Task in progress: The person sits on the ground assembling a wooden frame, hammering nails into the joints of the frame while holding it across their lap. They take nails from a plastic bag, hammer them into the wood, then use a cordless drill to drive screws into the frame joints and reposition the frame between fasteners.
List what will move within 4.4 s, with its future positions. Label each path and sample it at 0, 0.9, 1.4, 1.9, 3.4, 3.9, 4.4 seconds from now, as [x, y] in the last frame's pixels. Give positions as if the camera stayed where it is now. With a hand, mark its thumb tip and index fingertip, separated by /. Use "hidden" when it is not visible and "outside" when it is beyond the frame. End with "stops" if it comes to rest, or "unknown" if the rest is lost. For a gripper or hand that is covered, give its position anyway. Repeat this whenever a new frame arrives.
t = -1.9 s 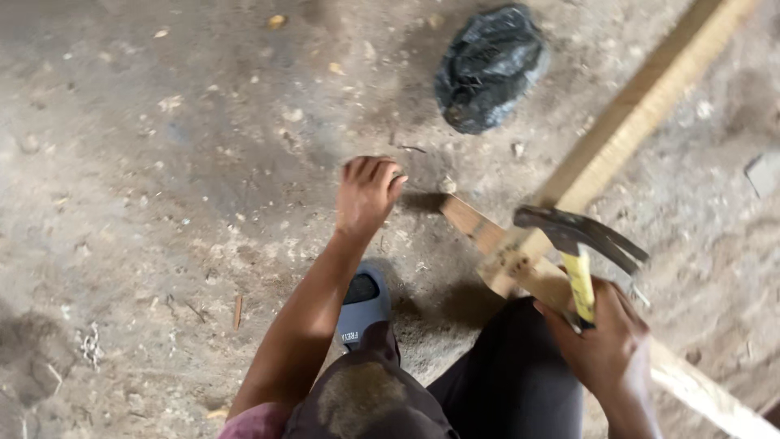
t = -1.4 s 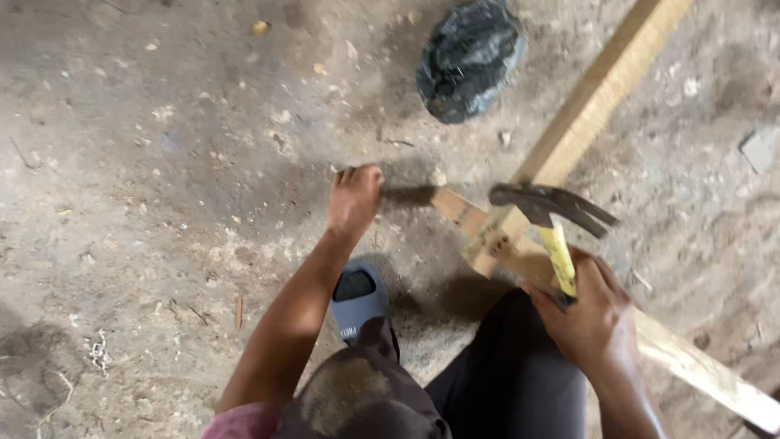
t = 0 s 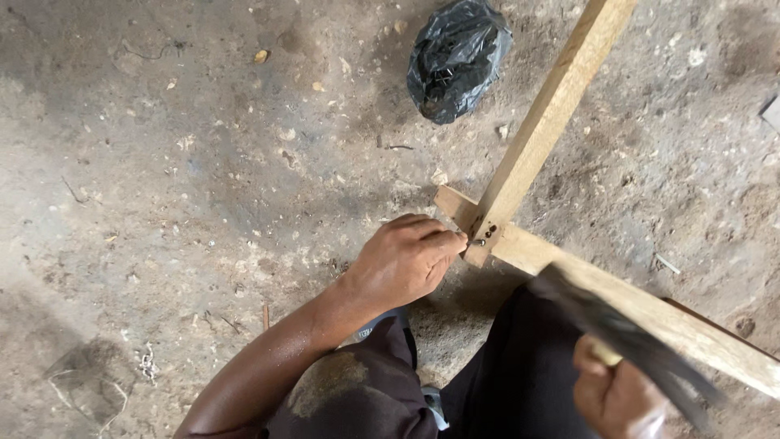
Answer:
claw hammer with yellow handle: [615, 341] [703, 363] [556, 282] [584, 271] [612, 216] [610, 221] [601, 226]
square wooden frame with legs: [509, 189] [509, 189] [509, 189] [509, 189] [538, 194] [534, 200] [522, 212]
steel nail: [475, 243] [478, 244] [475, 243] [471, 244] [393, 203] stops
left hand: [454, 252]/[461, 243] [461, 252]/[459, 246] [461, 246]/[458, 247] [463, 248]/[460, 244] [462, 249]/[452, 186] [498, 241]/[506, 211] [499, 265]/[504, 225]
right hand: [594, 332]/[589, 318] [595, 342]/[615, 327] [573, 337]/[595, 327] [578, 315]/[584, 315] [565, 285]/[604, 271] [566, 290]/[602, 272] [561, 298]/[602, 278]

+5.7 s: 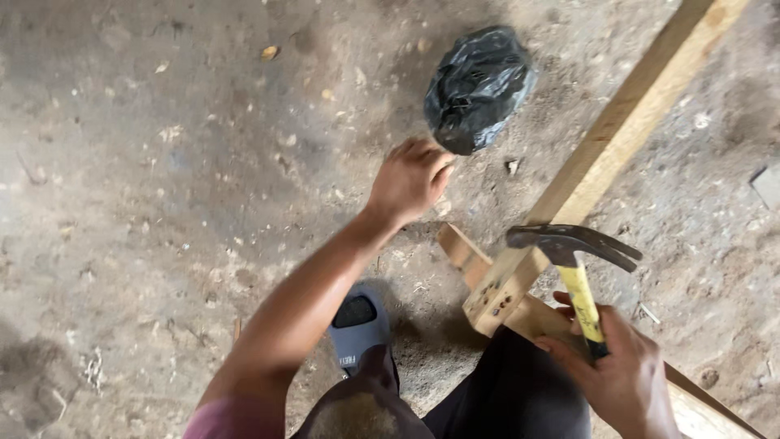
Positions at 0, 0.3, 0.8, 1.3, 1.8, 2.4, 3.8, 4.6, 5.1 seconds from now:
claw hammer with yellow handle: [572, 274] [561, 277] [550, 279] [536, 270] [636, 334] [542, 350] [621, 290] [612, 280] [566, 367]
square wooden frame with legs: [548, 219] [554, 208] [548, 206] [543, 205] [505, 249] [505, 249] [505, 249] [504, 244] [506, 238]
left hand: [448, 167]/[449, 160] [442, 123]/[451, 109] [441, 127]/[451, 122] [425, 135]/[434, 130] [475, 292]/[473, 287] [462, 295]/[461, 286] [470, 286]/[463, 284] [505, 297]/[504, 290] [504, 301]/[501, 292]
right hand: [543, 339]/[578, 316] [533, 348]/[569, 321] [523, 352]/[562, 317] [528, 342]/[563, 310] [619, 376]/[632, 376] [554, 407]/[561, 379] [594, 366]/[588, 333] [591, 357]/[585, 328] [605, 424]/[608, 407]

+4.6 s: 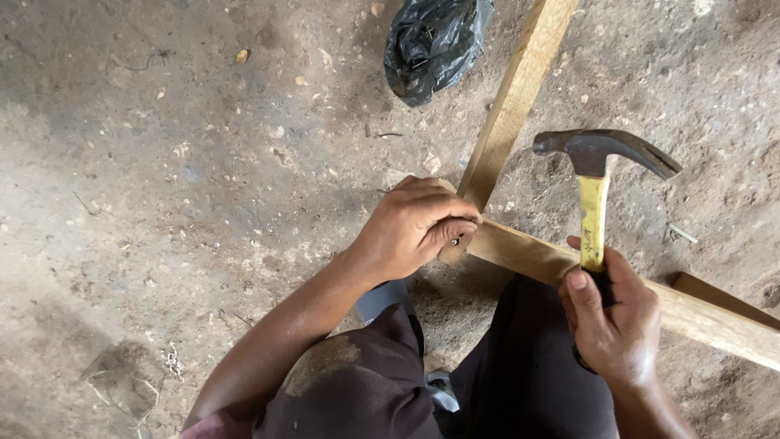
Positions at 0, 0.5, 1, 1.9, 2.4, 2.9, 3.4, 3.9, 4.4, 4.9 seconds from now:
claw hammer with yellow handle: [592, 195] [558, 290] [724, 370] [556, 281] [671, 241] [562, 199] [672, 196] [733, 197] [723, 208] outside
square wooden frame with legs: [480, 183] [483, 178] [493, 176] [494, 178] [490, 173] [492, 192] [551, 188] [592, 184] [583, 189] [665, 121]
left hand: [478, 230]/[478, 224] [482, 235]/[478, 227] [483, 234]/[485, 227] [491, 235]/[490, 228] [466, 226]/[466, 225] [463, 247]/[455, 206] [501, 245]/[491, 222] [519, 252]/[516, 221] [521, 268]/[513, 227] [607, 157]/[593, 101]
right hand: [577, 274]/[575, 250] [598, 336]/[605, 321] [605, 329]/[615, 306] [583, 336]/[607, 319] [588, 295]/[607, 296] [533, 280]/[576, 260] [610, 297]/[650, 285] [640, 306]/[682, 289] [645, 312]/[679, 290] [773, 282]/outside

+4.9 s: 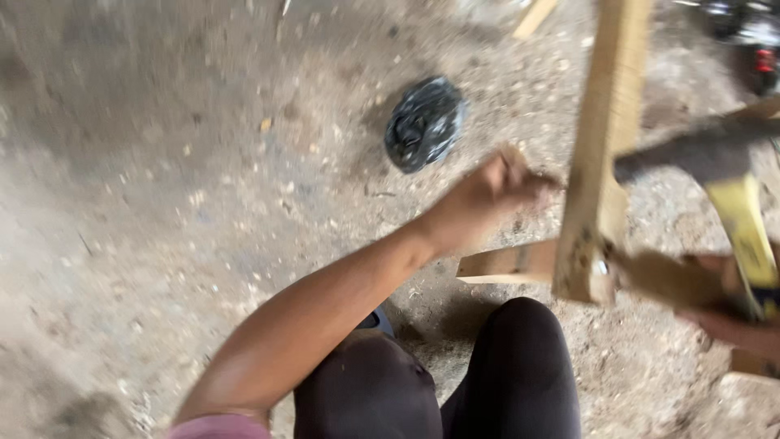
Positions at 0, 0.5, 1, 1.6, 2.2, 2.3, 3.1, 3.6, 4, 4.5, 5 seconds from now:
claw hammer with yellow handle: [731, 201] [724, 160] outside [590, 284] [521, 310] [562, 303] outside [757, 157] [584, 261] [552, 300] [554, 280]
square wooden frame with legs: [597, 195] outside outside [779, 264] [689, 265] [669, 249] [647, 176] outside [387, 100] [418, 138] [424, 148]
left hand: [553, 217]/[543, 180] [624, 73]/[602, 93] [687, 76]/[667, 91] [530, 156]/[528, 176] [498, 214]/[491, 223] [490, 221]/[481, 231] [427, 129]/[420, 143] outside [195, 41]/[116, 5] [307, 63]/[244, 27] [220, 123]/[206, 163]
right hand: [684, 317]/[700, 269] [684, 289]/[704, 230] outside [579, 382]/[615, 363] [525, 376]/[542, 358] [604, 344]/[583, 333] outside [678, 161]/[674, 147] [526, 255]/[530, 231] [501, 304]/[508, 271] [507, 292]/[525, 250]

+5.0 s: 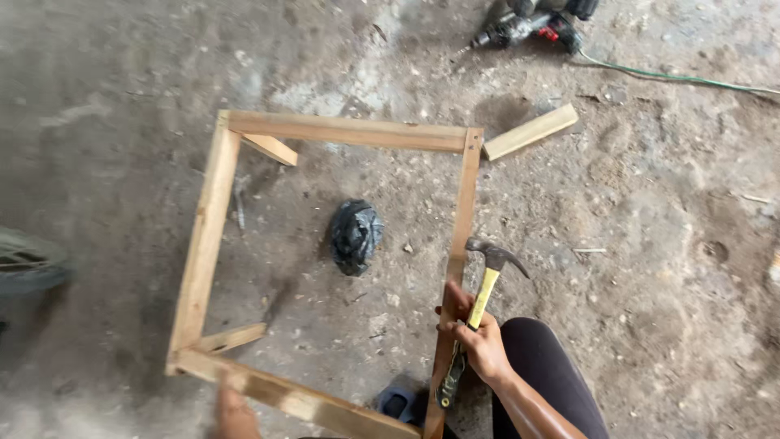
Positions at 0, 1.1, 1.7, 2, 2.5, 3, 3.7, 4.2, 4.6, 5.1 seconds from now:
claw hammer with yellow handle: [484, 295] [519, 303] [516, 329] [509, 338] [487, 333] [495, 337] [692, 303] [590, 265] [583, 265] [583, 265]
square wooden frame with legs: [329, 268] [371, 230] [382, 222] [381, 220] [373, 211] [367, 217] [368, 218] [361, 210] [366, 220] [362, 221]
left hand: [215, 329]/[226, 355] [247, 273]/[224, 293] [252, 218]/[192, 230] [243, 226]/[195, 237] [326, 226]/[296, 230] [457, 327]/[426, 317] [461, 334]/[425, 332] [450, 328]/[420, 338] [449, 309]/[423, 317] [446, 309]/[419, 317]
right hand: [450, 326]/[451, 286] [509, 304]/[490, 303] [501, 351]/[481, 316] [500, 357]/[473, 330] [478, 349]/[453, 334] [485, 352]/[460, 328] [655, 304]/[684, 341] [579, 273]/[602, 284] [584, 238]/[532, 254] [564, 259]/[526, 277]

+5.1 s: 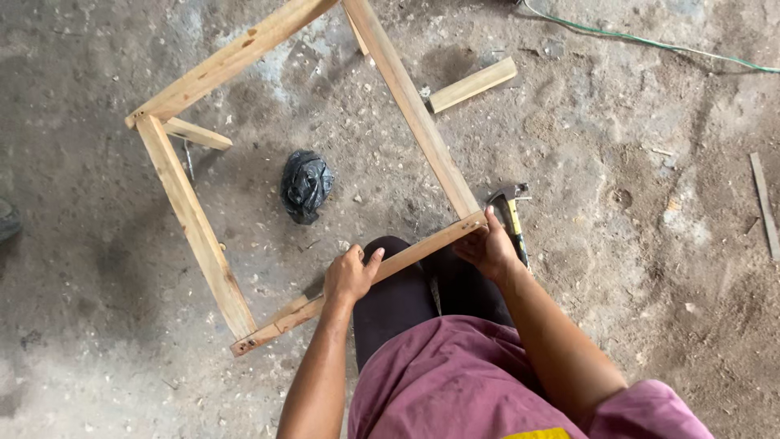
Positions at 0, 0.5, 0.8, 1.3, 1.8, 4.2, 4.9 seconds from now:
square wooden frame with legs: [305, 171] [306, 170] [307, 172] [309, 176] [310, 176] hidden [316, 209]
black cordless drill: outside outside outside outside outside outside [562, 312]
left hand: [382, 251]/[361, 260] [382, 255]/[363, 261] [378, 236]/[357, 234] [472, 242]/[476, 223] [476, 229]/[473, 227] unknown
right hand: [490, 206]/[458, 223] [488, 205]/[457, 230] [493, 207]/[458, 230] [501, 205]/[456, 222] [491, 206]/[457, 221] [532, 37]/[542, 27] [568, 351]/[572, 328]

